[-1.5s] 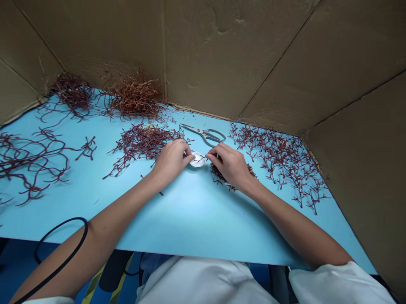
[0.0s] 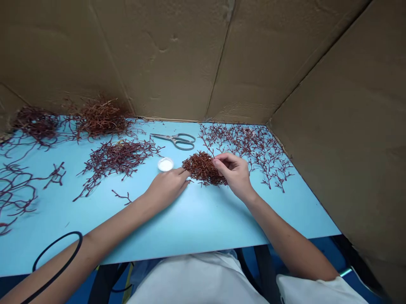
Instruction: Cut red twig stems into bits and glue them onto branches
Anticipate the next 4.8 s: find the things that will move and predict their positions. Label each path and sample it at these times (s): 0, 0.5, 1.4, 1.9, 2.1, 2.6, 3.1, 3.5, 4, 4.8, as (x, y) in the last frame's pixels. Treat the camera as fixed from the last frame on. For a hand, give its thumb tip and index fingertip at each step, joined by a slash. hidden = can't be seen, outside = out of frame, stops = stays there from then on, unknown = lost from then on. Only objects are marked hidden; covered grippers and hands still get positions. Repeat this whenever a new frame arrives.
forked red twig branch: (211, 155) (211, 165) (200, 179) (198, 179) (197, 179) (197, 178) (199, 178) (197, 178) (193, 178) (192, 176)
left hand: (186, 181)/(188, 180) (193, 182)/(195, 185) (198, 179)/(195, 180) (198, 179)/(193, 181) (199, 179)/(192, 181) (200, 178)/(195, 181) (198, 179)/(195, 176) (196, 180)/(196, 179) (185, 183)/(188, 180) (181, 165)/(182, 166)
right hand: (211, 159)/(212, 163) (211, 169)/(211, 172) (200, 182)/(204, 186) (199, 183)/(202, 188) (198, 183)/(201, 187) (199, 182)/(201, 186) (201, 179)/(203, 184) (200, 180)/(201, 186) (198, 183)/(199, 188) (198, 185)/(200, 176)

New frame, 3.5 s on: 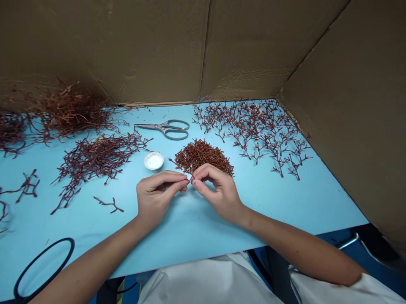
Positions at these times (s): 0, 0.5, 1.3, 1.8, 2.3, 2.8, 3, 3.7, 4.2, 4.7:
forked red twig branch: (190, 177) (183, 179) (183, 175) (185, 177) (204, 170) (205, 172) (206, 166) (212, 163) (214, 167) (210, 171)
left hand: (188, 180)/(187, 179) (174, 185)/(176, 183) (166, 163)/(168, 164) (173, 167)/(174, 169) (180, 180)/(184, 178) (181, 180)/(180, 182) (181, 179)/(182, 182) (126, 108)/(133, 99) (187, 178)/(190, 173) (196, 183)/(199, 180)
right hand: (192, 181)/(195, 187) (189, 186)/(193, 190) (192, 185)/(193, 174) (196, 179)/(194, 181) (202, 168)/(207, 169) (201, 170)/(207, 170) (206, 166)/(211, 168) (211, 161)/(216, 163) (211, 164)/(218, 166) (207, 168)/(213, 169)

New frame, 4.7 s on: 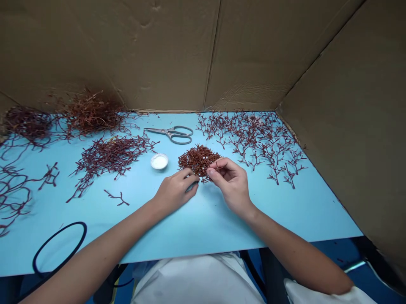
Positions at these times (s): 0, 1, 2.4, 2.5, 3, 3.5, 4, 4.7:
forked red twig branch: (208, 171) (196, 177) (192, 178) stops
small red twig bit: (198, 182) (190, 177) (189, 179) stops
left hand: (196, 184)/(198, 182) (194, 180)/(191, 180) (194, 179)/(189, 178) (194, 178)/(189, 178) (191, 180)/(188, 177) (188, 180)/(189, 181) (189, 180)/(189, 182) (190, 183)/(187, 176)
right hand: (205, 169)/(211, 171) (197, 179)/(198, 180) (194, 180)/(193, 180) (194, 180)/(193, 179) (195, 178)/(195, 179) (194, 179)/(196, 182) stops

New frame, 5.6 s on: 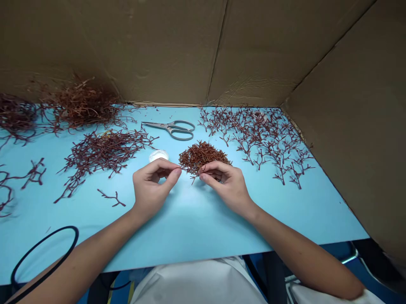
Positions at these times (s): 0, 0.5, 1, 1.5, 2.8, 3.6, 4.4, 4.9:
forked red twig branch: (193, 173) (192, 174) (193, 184) (201, 182) (215, 171) (205, 183) (204, 186) (201, 187)
left hand: (178, 169)/(179, 170) (177, 170)/(178, 173) (185, 185)/(187, 191) (188, 182)/(190, 180) (194, 179)/(194, 182) (191, 179)/(193, 182) (193, 183)/(196, 185) (194, 184)/(197, 187)
right hand: (198, 176)/(200, 172) (200, 174)/(201, 167) (200, 181)/(198, 180) (205, 176)/(202, 178) (212, 168)/(215, 175) (201, 183)/(207, 190) (199, 187)/(207, 193) (197, 188)/(205, 194)

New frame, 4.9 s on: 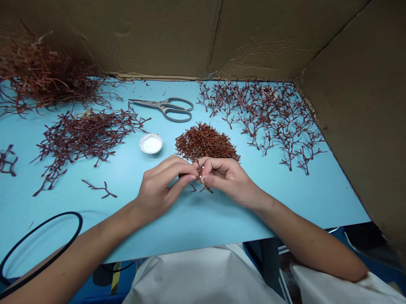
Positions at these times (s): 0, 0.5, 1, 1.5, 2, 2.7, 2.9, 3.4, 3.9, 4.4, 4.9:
forked red twig branch: (202, 178) (201, 174) (203, 160) (213, 163) (210, 165) (205, 168) (205, 168) (205, 167) (206, 163) (204, 167) (204, 168)
small red twig bit: (197, 177) (195, 170) (189, 160) (195, 169) (196, 170) (198, 173) (198, 173) (199, 172) hidden hidden hidden
left hand: (194, 174)/(198, 178) (191, 168)/(194, 171) (188, 160)/(189, 153) (194, 169)/(192, 167) (197, 171)/(196, 164) (202, 174)/(197, 174) (202, 174)/(196, 172) (203, 176)/(196, 169) (202, 172)/(198, 166) (203, 176)/(200, 167) (203, 177)/(200, 165)
right hand: (198, 179)/(207, 186) (199, 174)/(204, 180) (205, 162)/(207, 164) (210, 157)/(232, 158) (209, 160)/(229, 166) (211, 168)/(222, 183) (211, 169)/(222, 183) (211, 168)/(220, 182) (214, 161)/(222, 169) (212, 167)/(219, 178) (211, 168)/(217, 179)

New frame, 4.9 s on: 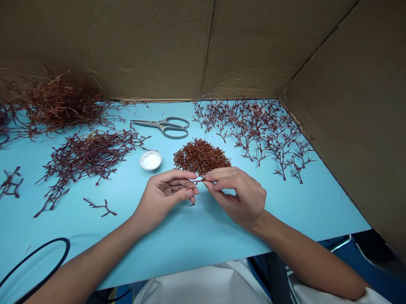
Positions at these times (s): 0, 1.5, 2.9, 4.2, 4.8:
left hand: (198, 191)/(196, 179) (199, 196)/(197, 186) (198, 191)/(197, 182) (196, 188)/(194, 178) (184, 183)/(190, 183)
right hand: (206, 182)/(211, 193) (206, 186)/(208, 196) (205, 183)/(206, 194) (204, 181)/(207, 190) (202, 180)/(206, 184)

